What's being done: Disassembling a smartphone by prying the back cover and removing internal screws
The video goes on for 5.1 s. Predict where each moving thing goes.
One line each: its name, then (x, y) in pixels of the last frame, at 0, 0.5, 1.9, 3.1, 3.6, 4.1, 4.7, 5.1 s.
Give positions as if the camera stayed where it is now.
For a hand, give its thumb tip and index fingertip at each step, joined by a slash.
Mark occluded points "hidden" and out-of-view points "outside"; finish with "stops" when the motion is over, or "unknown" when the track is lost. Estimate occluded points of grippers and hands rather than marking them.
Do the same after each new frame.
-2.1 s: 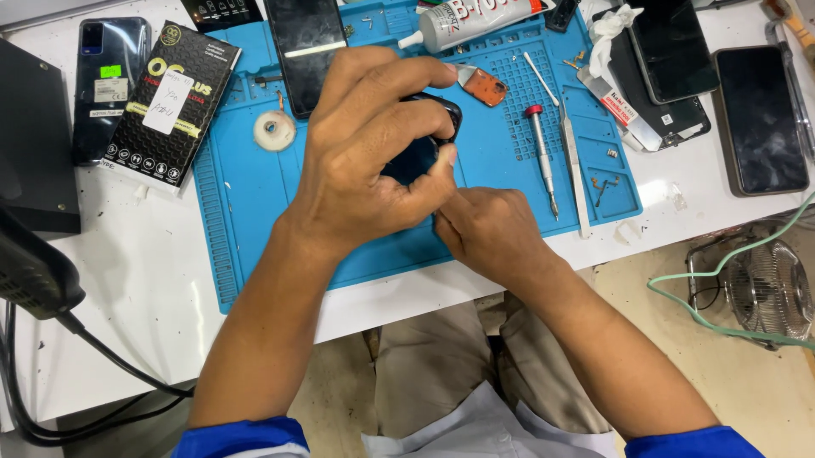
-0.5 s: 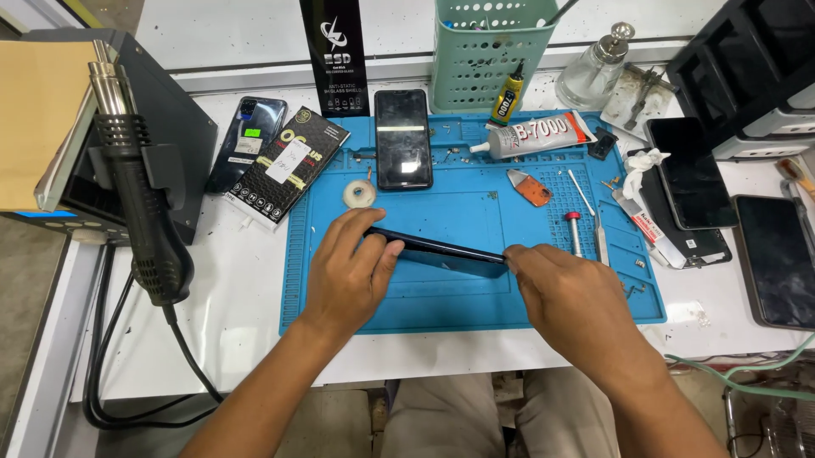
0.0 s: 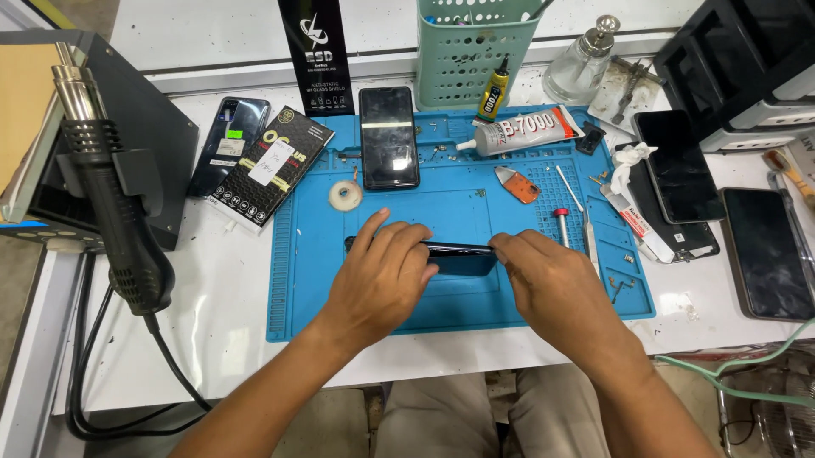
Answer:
dark blue smartphone: (433, 257) (427, 268) (431, 239) stops
thin metal pry tool: hidden hidden (508, 244) (504, 243) (507, 250) (524, 260) (519, 273) (504, 265)
left hand: (441, 262)/(423, 254) (474, 259)/(470, 257) (486, 257)/(473, 242) (494, 239)/(477, 249) (493, 241)/(476, 251) (490, 260)/(477, 249) (496, 268)/(476, 252) (489, 270)/(472, 248)
right hand: (513, 254)/(490, 251) (526, 253)/(502, 253) (520, 237)/(501, 240) (519, 248)/(515, 247) (534, 260)/(526, 264) (518, 265)/(515, 260) (511, 271)/(508, 273) (513, 277)/(508, 284)

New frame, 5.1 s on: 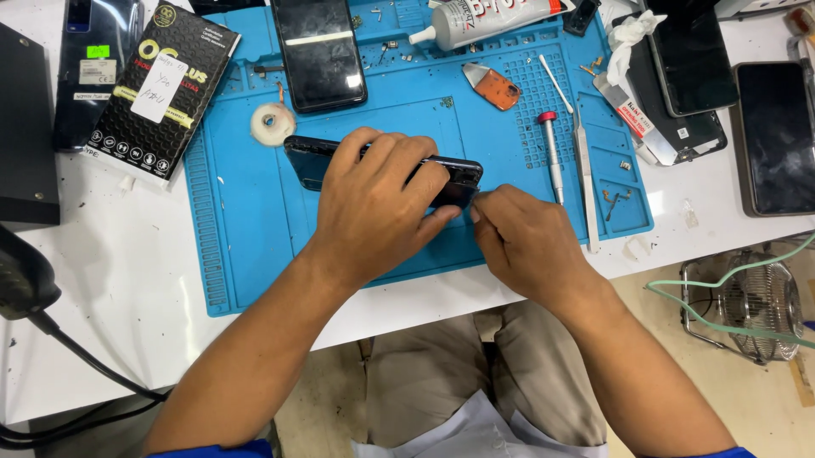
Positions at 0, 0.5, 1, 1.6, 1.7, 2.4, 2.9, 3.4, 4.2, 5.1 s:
dark blue smartphone: (382, 170) (385, 173) (415, 174) (416, 171) (431, 169) (526, 160) (522, 152) (493, 154) (494, 160) (480, 174)
thin metal pry tool: (475, 197) (473, 203) (511, 197) (503, 184) (514, 178) (565, 151) (557, 143) (568, 149) (541, 166) (531, 178)
left hand: (458, 207)/(433, 183) (442, 207)/(432, 179) (468, 207)/(420, 181) (441, 199)/(383, 154) (457, 191)/(402, 142) (563, 157)/(514, 144) (553, 179)/(496, 154) (530, 154)/(494, 167) (528, 170)/(487, 167) (501, 189)/(486, 166)
right hand: (487, 211)/(481, 221) (486, 217)/(490, 223) (518, 205)/(498, 187) (522, 201)/(494, 163) (531, 192)/(509, 157) (570, 159)/(554, 132) (565, 157)/(559, 138) (586, 158)/(577, 143) (555, 177)/(551, 179) (538, 186)/(528, 186)

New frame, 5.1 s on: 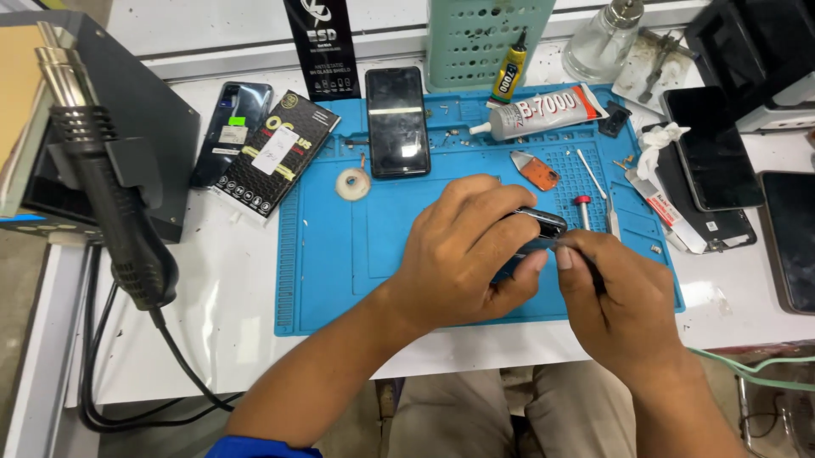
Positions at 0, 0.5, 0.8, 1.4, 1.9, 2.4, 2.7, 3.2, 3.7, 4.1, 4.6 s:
dark blue smartphone: (525, 237) (516, 240) (519, 242) (510, 269) (497, 280) (505, 255) (526, 263) (526, 248) (527, 247) (530, 245) (522, 239)
thin metal pry tool: (565, 247) (566, 286) (554, 296) (553, 304) (606, 271) (590, 256) (600, 250) (567, 256) (555, 243) (556, 240) (544, 242)
left hand: (541, 249)/(529, 231) (529, 246)/(522, 231) (530, 247)/(522, 232) (528, 291)/(517, 259) (512, 283)/(506, 254) (508, 254)/(514, 242) (524, 261)/(519, 258) (535, 256)/(521, 245) (538, 241)/(525, 234) (554, 245)/(530, 225) (539, 239)/(518, 227)
right hand: (571, 254)/(563, 253) (568, 295)/(558, 284) (546, 296)/(540, 288) (545, 298)/(541, 296) (613, 281)/(598, 288) (594, 268)/(583, 258) (611, 265)/(600, 249) (571, 257)/(568, 261) (564, 249)/(558, 253) (564, 246)/(561, 252) (559, 249)/(554, 258)

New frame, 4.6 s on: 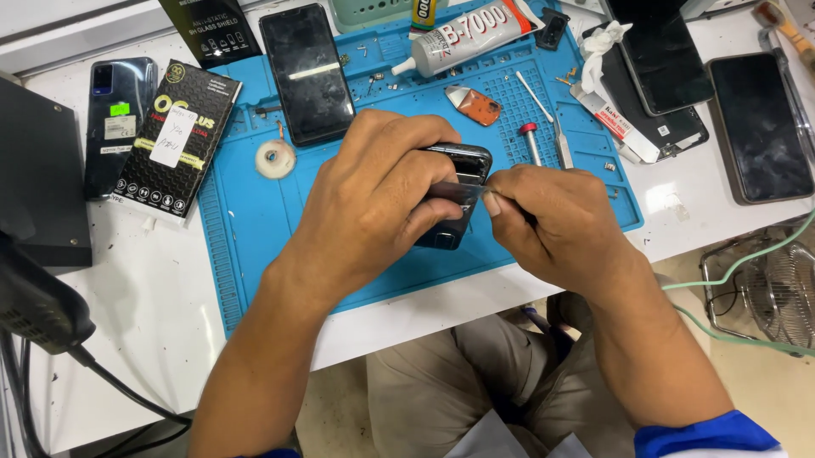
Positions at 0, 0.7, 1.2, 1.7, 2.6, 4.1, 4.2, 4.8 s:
thin metal pry tool: (479, 190) (497, 191) (480, 194) (480, 198) (481, 200) (477, 205) (478, 208) (479, 217)
left hand: (468, 189)/(439, 182) (468, 190)/(435, 186) (471, 190)/(437, 183) (469, 189)/(437, 186) (469, 190)/(435, 188) (473, 196)/(435, 199) (472, 195)/(436, 201) (470, 195)/(436, 208)
right hand: (495, 195)/(493, 205) (507, 201)/(501, 196) (495, 201)/(495, 210) (496, 202)/(497, 211) (502, 203)/(498, 215) (499, 217)/(493, 215) (501, 218)/(496, 219) (494, 226)/(500, 233)

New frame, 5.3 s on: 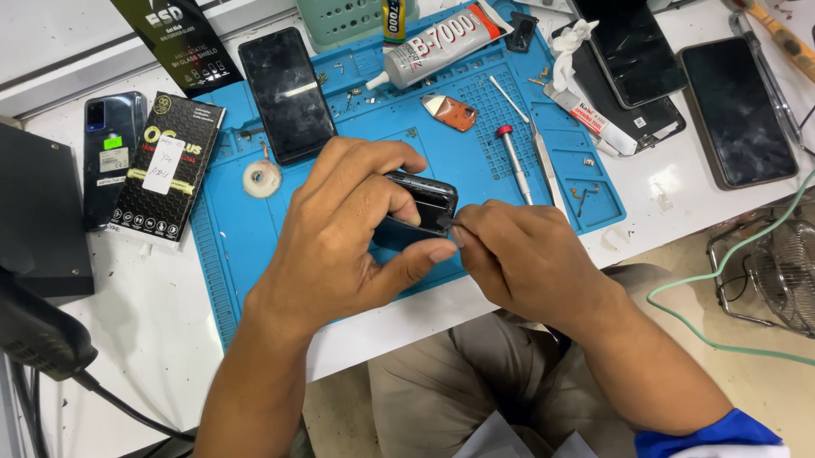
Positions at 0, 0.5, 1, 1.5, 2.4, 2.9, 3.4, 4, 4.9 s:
left hand: (450, 254)/(404, 222) (458, 229)/(404, 227) (451, 240)/(412, 225) (462, 224)/(405, 225) (414, 226)/(391, 208) (410, 204)/(382, 213) (397, 212)/(386, 214) (403, 221)/(390, 219) (463, 272)/(389, 234)
right hand: (465, 231)/(466, 229) (469, 236)/(489, 258) (480, 242)/(471, 225) (475, 236)/(485, 254) (469, 240)/(462, 232) (465, 224)/(463, 222) (466, 223)/(481, 240) (470, 225)/(472, 237) (464, 243)/(468, 239)

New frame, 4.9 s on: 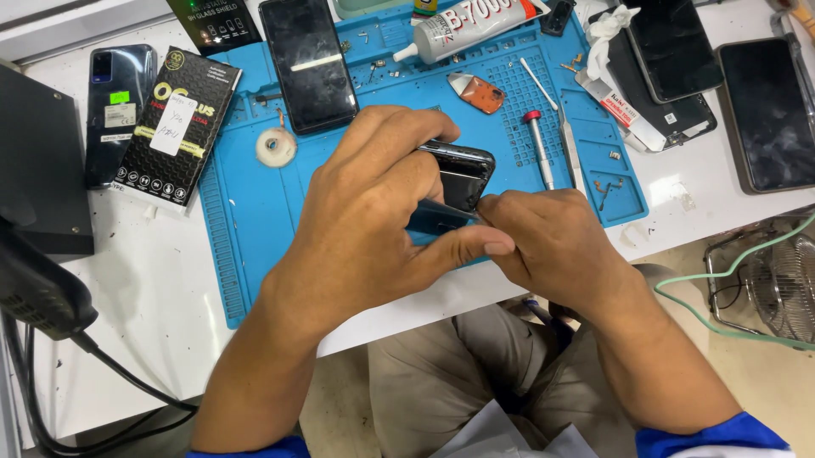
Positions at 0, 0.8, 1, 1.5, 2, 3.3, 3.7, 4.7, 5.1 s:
dark blue smartphone: (450, 187) (450, 192) (451, 191) (451, 189) (454, 194) (443, 162) stops
left hand: (508, 251)/(426, 207) (496, 216)/(425, 217) (498, 217)/(424, 218) (503, 220)/(425, 218) (506, 224)/(426, 217) (497, 176)/(429, 145) (485, 175)/(430, 161) (475, 175)/(420, 156) (467, 194)/(425, 145)
right hand: (491, 226)/(493, 224) (485, 227)/(487, 227) (485, 229)/(486, 227) (502, 228)/(498, 230) (476, 240)/(492, 247) (483, 226)/(493, 243) (485, 230)/(480, 232) (478, 235)/(479, 242) (486, 237)/(476, 234)

